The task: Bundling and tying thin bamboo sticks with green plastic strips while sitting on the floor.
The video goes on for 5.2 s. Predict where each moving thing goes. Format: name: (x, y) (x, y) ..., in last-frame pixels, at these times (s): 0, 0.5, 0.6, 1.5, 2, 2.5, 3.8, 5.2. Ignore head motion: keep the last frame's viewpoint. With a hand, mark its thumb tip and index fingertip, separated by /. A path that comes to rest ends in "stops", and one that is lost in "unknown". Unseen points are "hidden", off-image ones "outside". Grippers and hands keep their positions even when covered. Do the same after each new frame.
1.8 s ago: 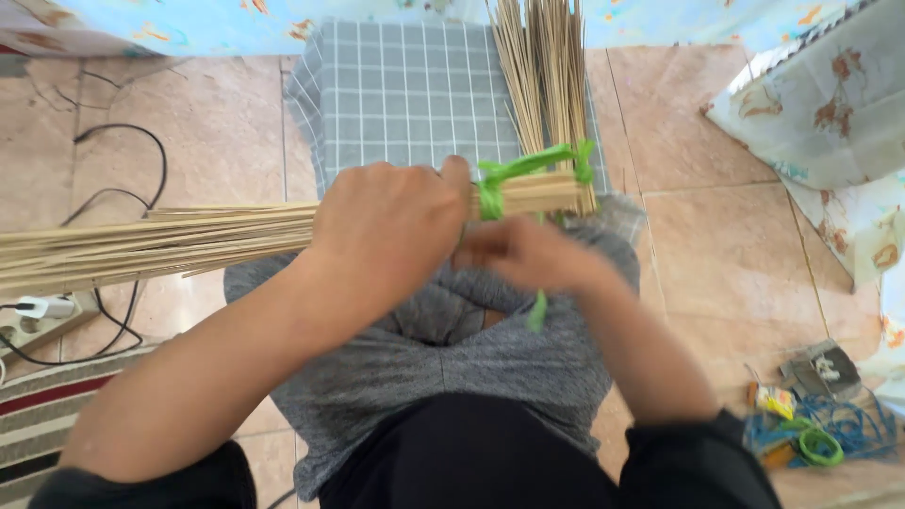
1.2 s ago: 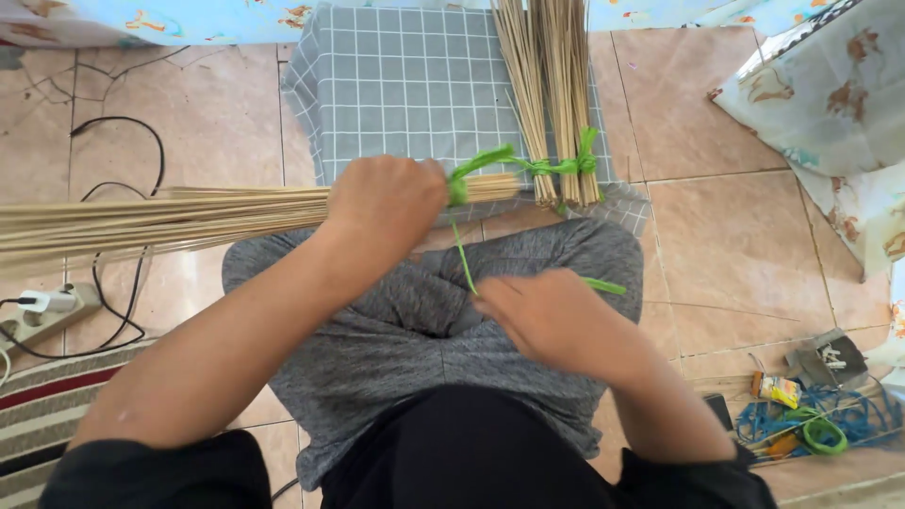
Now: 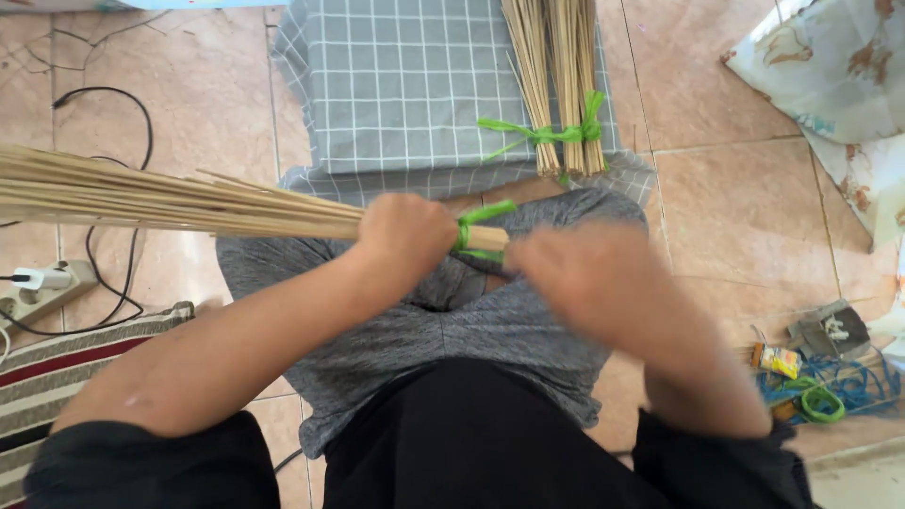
bundle of thin bamboo sticks: (226, 208) (261, 230) (254, 233) (417, 297) (400, 234) (393, 226) (403, 243) (410, 228)
green plastic strip: (464, 233) (452, 185) (456, 202) (474, 201) (441, 114) (438, 109) (459, 117) (462, 109)
left hand: (423, 218)/(424, 226) (414, 190)/(402, 189) (416, 198)/(408, 199) (461, 183)/(478, 177) (440, 103)/(442, 93) (431, 97)/(421, 91) (471, 119)/(464, 100) (465, 101)/(472, 109)
right hand: (520, 253)/(526, 252) (480, 263)/(470, 259) (501, 265)/(487, 258) (486, 211)/(493, 225) (452, 119)/(463, 119) (453, 100)/(454, 96) (463, 120)/(460, 105) (465, 122)/(464, 94)

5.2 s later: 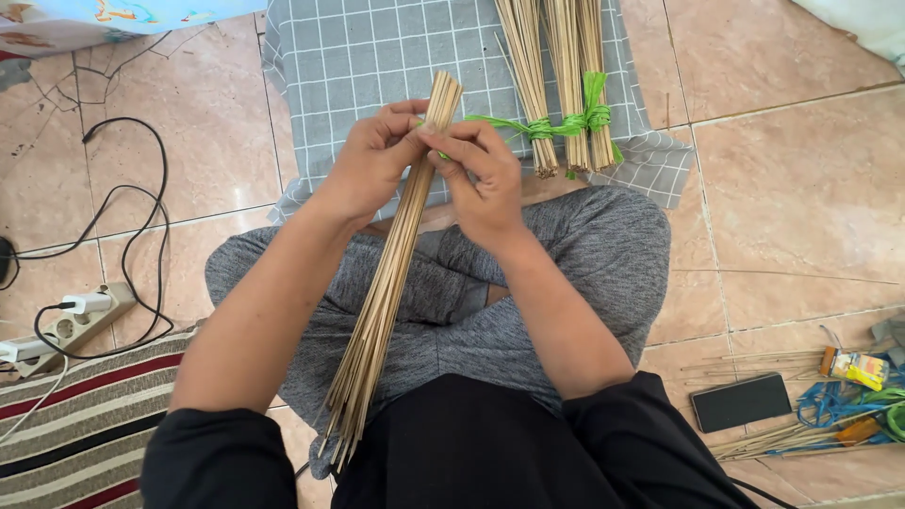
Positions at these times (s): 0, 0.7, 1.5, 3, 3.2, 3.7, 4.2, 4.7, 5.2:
bundle of thin bamboo sticks: (392, 266) (383, 267) (576, 59) (530, 59) (530, 59) (530, 59) (530, 59) (530, 59) (558, 37)
green plastic strip: (433, 141) (419, 140) hidden (545, 139) (545, 139) (545, 139) (545, 139) (545, 139) (579, 106)
left hand: (431, 135)/(442, 141) (386, 109)/(400, 125) (316, 207)/(307, 189) (397, 170)/(388, 152) (414, 172)/(402, 157) (459, 165)/(446, 148) (440, 167)/(432, 154) (405, 159)/(401, 153) (393, 149)/(393, 144)
right hand: (432, 159)/(421, 135) (447, 158)/(426, 149) (627, 232)/(665, 224) (226, 447)/(226, 429) (250, 411)/(269, 381) (241, 452)/(252, 436) (251, 431)/(262, 424) (409, 212)/(425, 222) (568, 126)/(592, 100)

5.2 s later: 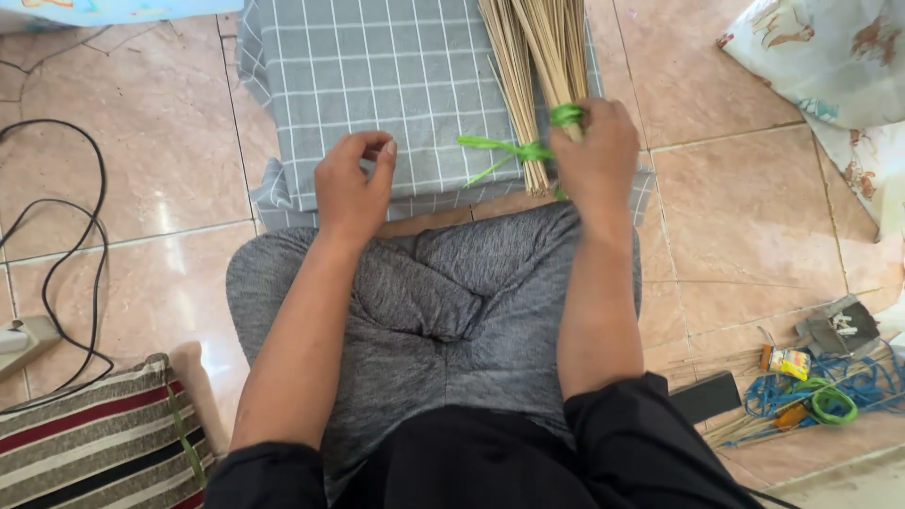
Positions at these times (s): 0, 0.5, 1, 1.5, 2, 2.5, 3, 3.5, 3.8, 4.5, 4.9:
bundle of thin bamboo sticks: (549, 49) (430, 75) (340, 100) (322, 108) (323, 106) (327, 156) (311, 72) (313, 66) (321, 61) (332, 84) (315, 74)
green plastic strip: (566, 115) (492, 167) (393, 200) (393, 204) (419, 224) (487, 188) (497, 180) (502, 175) (504, 177) (503, 176) (479, 184)
left hand: (390, 147)/(389, 142) (419, 115)/(437, 105) (381, 112)/(381, 98) (338, 105)/(368, 137) (357, 112)/(376, 149) (369, 195)/(389, 226) (336, 87)/(328, 115) (335, 103)/(293, 95) (346, 96)/(288, 73) (376, 101)/(316, 57) (392, 126)/(372, 85)
right hand: (556, 132)/(577, 110) (491, 179)/(498, 156) (412, 218)/(409, 205) (495, 150)/(480, 165) (405, 218)/(399, 213) (476, 167)/(472, 173) (489, 159)/(491, 167) (488, 164)/(492, 172) (489, 168)/(491, 174) (489, 162)/(488, 168) (463, 197)/(460, 152)

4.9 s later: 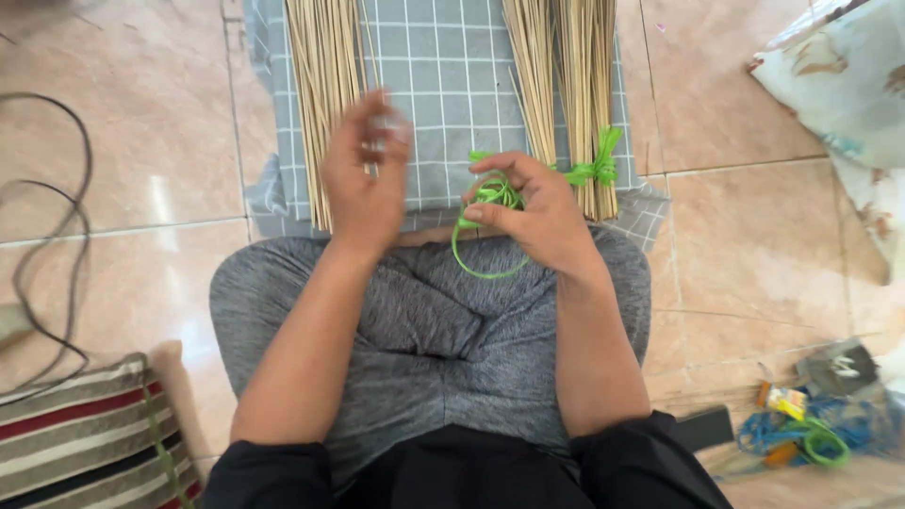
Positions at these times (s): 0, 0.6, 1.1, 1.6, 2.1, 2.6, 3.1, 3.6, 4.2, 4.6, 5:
green plastic strip: (491, 205) (368, 159) (360, 172) (519, 214) (491, 156) (465, 100) (454, 94) (482, 115) stops
green plastic strip: (479, 157) (479, 157) (479, 157) (479, 157) (479, 157) (479, 157) (479, 157) (479, 157) (479, 157) (536, 177) (530, 182)
left hand: (403, 138)/(385, 94) (311, 97)/(340, 122) (324, 84)/(365, 98) (464, 247)/(464, 252) (463, 215)/(476, 186) (434, 176)/(431, 142) (437, 151)/(417, 117) (460, 180)/(436, 117) (465, 202)/(471, 176) (474, 204)/(478, 189) (475, 206)/(480, 194)
right hand: (472, 218)/(474, 171) (514, 155)/(508, 154) (505, 210)/(516, 181) (564, 131)/(547, 96) unknown

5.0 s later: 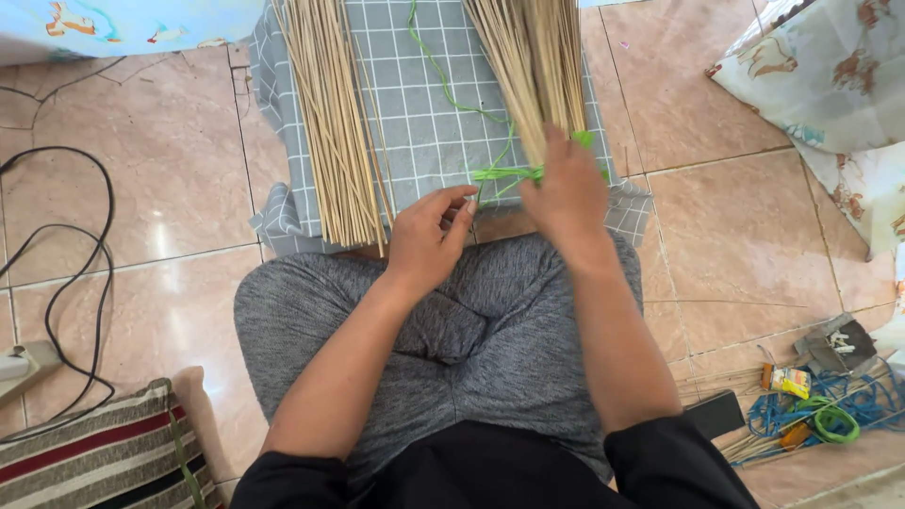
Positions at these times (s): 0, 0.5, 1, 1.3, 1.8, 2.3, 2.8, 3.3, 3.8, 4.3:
bundle of thin bamboo sticks: (515, 78) (568, 85) (321, 120) (312, 124) (334, 131) (305, 137) (302, 137) (318, 138) (282, 146) (302, 145)
green plastic strip: (520, 174) (619, 201) (488, 215) (450, 216) (450, 220) (394, 229) (397, 231) (396, 234) (408, 220) (435, 232)
left hand: (472, 201)/(475, 190) (463, 192)/(468, 181) (414, 200)/(442, 97) (403, 188)/(415, 131) (398, 170)/(409, 120) (368, 144)/(367, 122) (370, 147)/(369, 128) (380, 155)/(379, 134) (348, 147)/(360, 124) (379, 158)/(396, 171)
right hand: (537, 181)/(549, 125) (604, 211)/(636, 140) (467, 242)/(488, 198) (443, 243)/(460, 196) (453, 233)/(456, 198) (422, 231)/(415, 220) (423, 227)/(421, 222) (416, 236)/(413, 229) (573, 136)/(497, 150) (447, 171)/(389, 222)

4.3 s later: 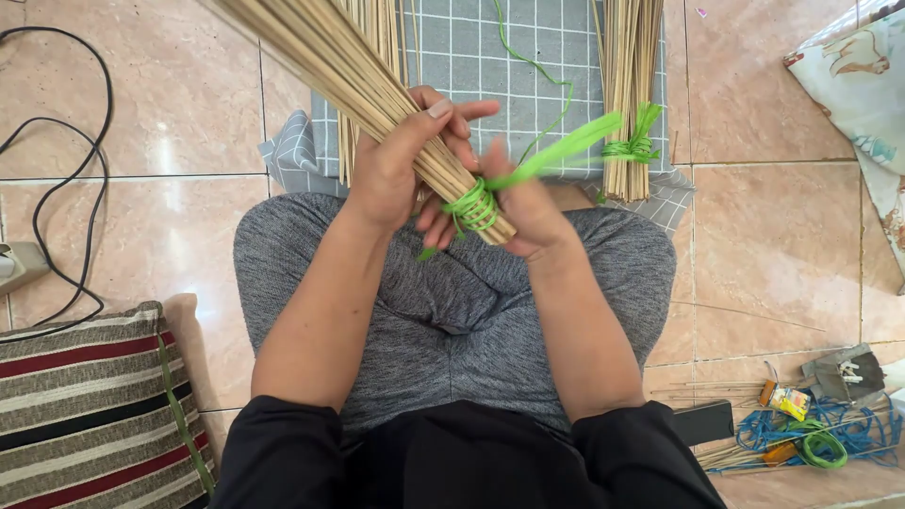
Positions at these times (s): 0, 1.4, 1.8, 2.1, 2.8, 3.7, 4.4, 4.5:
bundle of thin bamboo sticks: (353, 78) (409, 72) (399, 32) (397, 42) (404, 46) (434, 45) stops
green plastic strip: (478, 204) (558, 71) stops
green plastic strip: (641, 143) (641, 143) (641, 143) (641, 143) (641, 143) (641, 143) (629, 157) (638, 167)
left hand: (435, 109)/(451, 127) (444, 106)/(398, 87) (404, 73)/outside (400, 71)/outside (412, 89)/(395, 11) (458, 90)/(463, 78) (420, 90)/(425, 77) (417, 87)/(422, 74)
right hand: (506, 138)/(428, 183) (555, 124)/(615, 73) (554, 133)/(597, 80) (552, 133)/(594, 81) (549, 132)/(589, 82) (655, 139)/(667, 117) (633, 128)/(642, 126) (649, 136)/(651, 130)

